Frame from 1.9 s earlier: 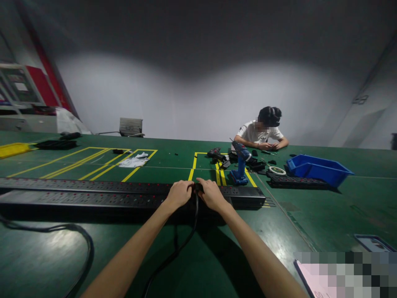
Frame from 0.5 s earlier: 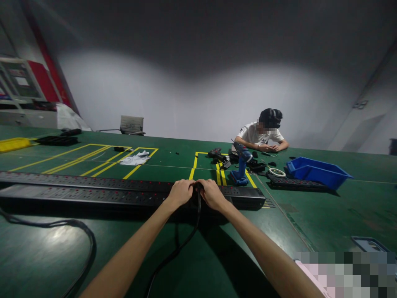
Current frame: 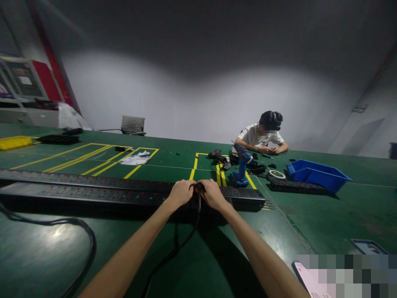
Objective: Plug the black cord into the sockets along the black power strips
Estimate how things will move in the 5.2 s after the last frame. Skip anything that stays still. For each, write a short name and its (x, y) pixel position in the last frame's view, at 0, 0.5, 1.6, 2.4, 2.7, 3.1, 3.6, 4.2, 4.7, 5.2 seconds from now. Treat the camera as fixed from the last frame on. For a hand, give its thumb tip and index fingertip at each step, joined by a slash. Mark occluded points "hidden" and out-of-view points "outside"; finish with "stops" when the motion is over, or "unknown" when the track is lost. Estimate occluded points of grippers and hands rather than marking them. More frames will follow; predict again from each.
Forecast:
black power cord with plug: (199, 188) (198, 187) (184, 233) (186, 239) stops
left hand: (193, 186)/(196, 184) (193, 185)/(196, 184) (193, 186)/(197, 186) (195, 184)/(197, 181) (197, 185)/(197, 183) (197, 184)/(194, 185) (189, 183)/(186, 184) (187, 183)/(186, 184) (187, 183)/(186, 185) (192, 193)/(193, 192)
right hand: (201, 190)/(197, 184) (202, 190)/(198, 184) (193, 234)/(181, 230) (263, 181)/(262, 179) (265, 187)/(262, 186) (261, 187)/(256, 188) (253, 186)/(249, 187) (253, 187)/(248, 188) (252, 186)/(248, 188) (260, 185)/(254, 187)

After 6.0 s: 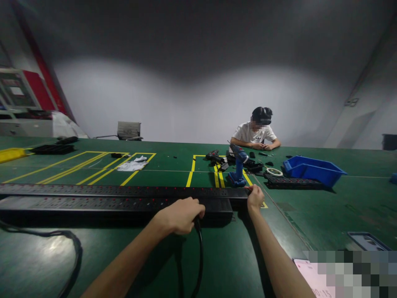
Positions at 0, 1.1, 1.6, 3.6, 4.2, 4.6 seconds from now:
black power cord with plug: (195, 215) (192, 189) (193, 189) (195, 189) stops
left hand: (191, 223)/(201, 219) (196, 191)/(199, 180) (195, 192)/(195, 175) (208, 179)/(203, 179) (206, 179)/(203, 180) (203, 176)/(201, 174)
right hand: (256, 184)/(249, 187) (252, 184)/(248, 186) (201, 171)/(201, 174) unknown

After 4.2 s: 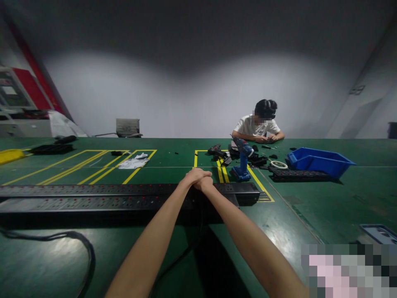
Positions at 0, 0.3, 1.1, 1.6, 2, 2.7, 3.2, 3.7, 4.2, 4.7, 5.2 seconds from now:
left hand: (211, 174)/(207, 175) (207, 171)/(205, 170) (196, 185)/(199, 184) stops

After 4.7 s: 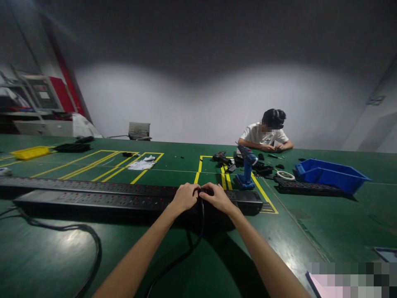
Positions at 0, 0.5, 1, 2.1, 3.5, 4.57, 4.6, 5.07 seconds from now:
black power cord with plug: (201, 192) (202, 192) (205, 192) (200, 230) (201, 238) stops
left hand: (198, 191)/(201, 190) (197, 191)/(200, 189) (197, 191)/(201, 189) (198, 191)/(202, 190) (201, 189)/(200, 188) (193, 188)/(193, 189) (193, 188)/(193, 188) (204, 211)/(207, 207)
right hand: (202, 192)/(201, 189) (202, 198)/(200, 188) (204, 196)/(202, 187) (198, 224)/(194, 219) (251, 182)/(247, 182) (245, 183)/(242, 182) (246, 183)/(244, 182) (254, 185)/(253, 182)

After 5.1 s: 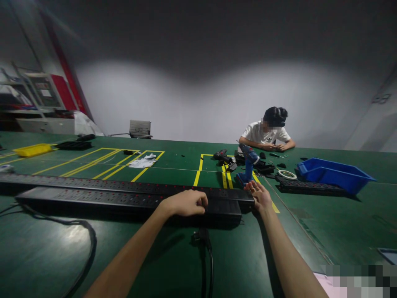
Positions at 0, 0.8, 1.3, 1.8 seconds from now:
black power cord with plug: (202, 236) (212, 200) (200, 187) (200, 187)
left hand: (204, 210)/(208, 206) (210, 209)/(220, 204) (206, 188)/(209, 180) (206, 189)/(207, 180)

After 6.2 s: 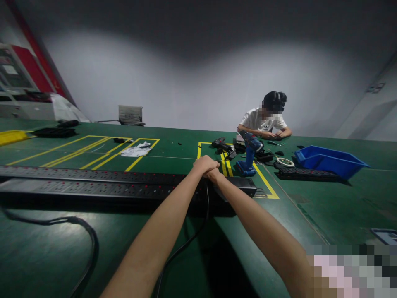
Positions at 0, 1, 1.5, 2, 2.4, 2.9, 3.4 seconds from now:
left hand: (217, 166)/(211, 164) (217, 163)/(214, 166) (215, 166)/(214, 165) (214, 167)/(212, 164) (211, 172)/(213, 165) (199, 176)/(204, 175) (200, 177)/(205, 176)

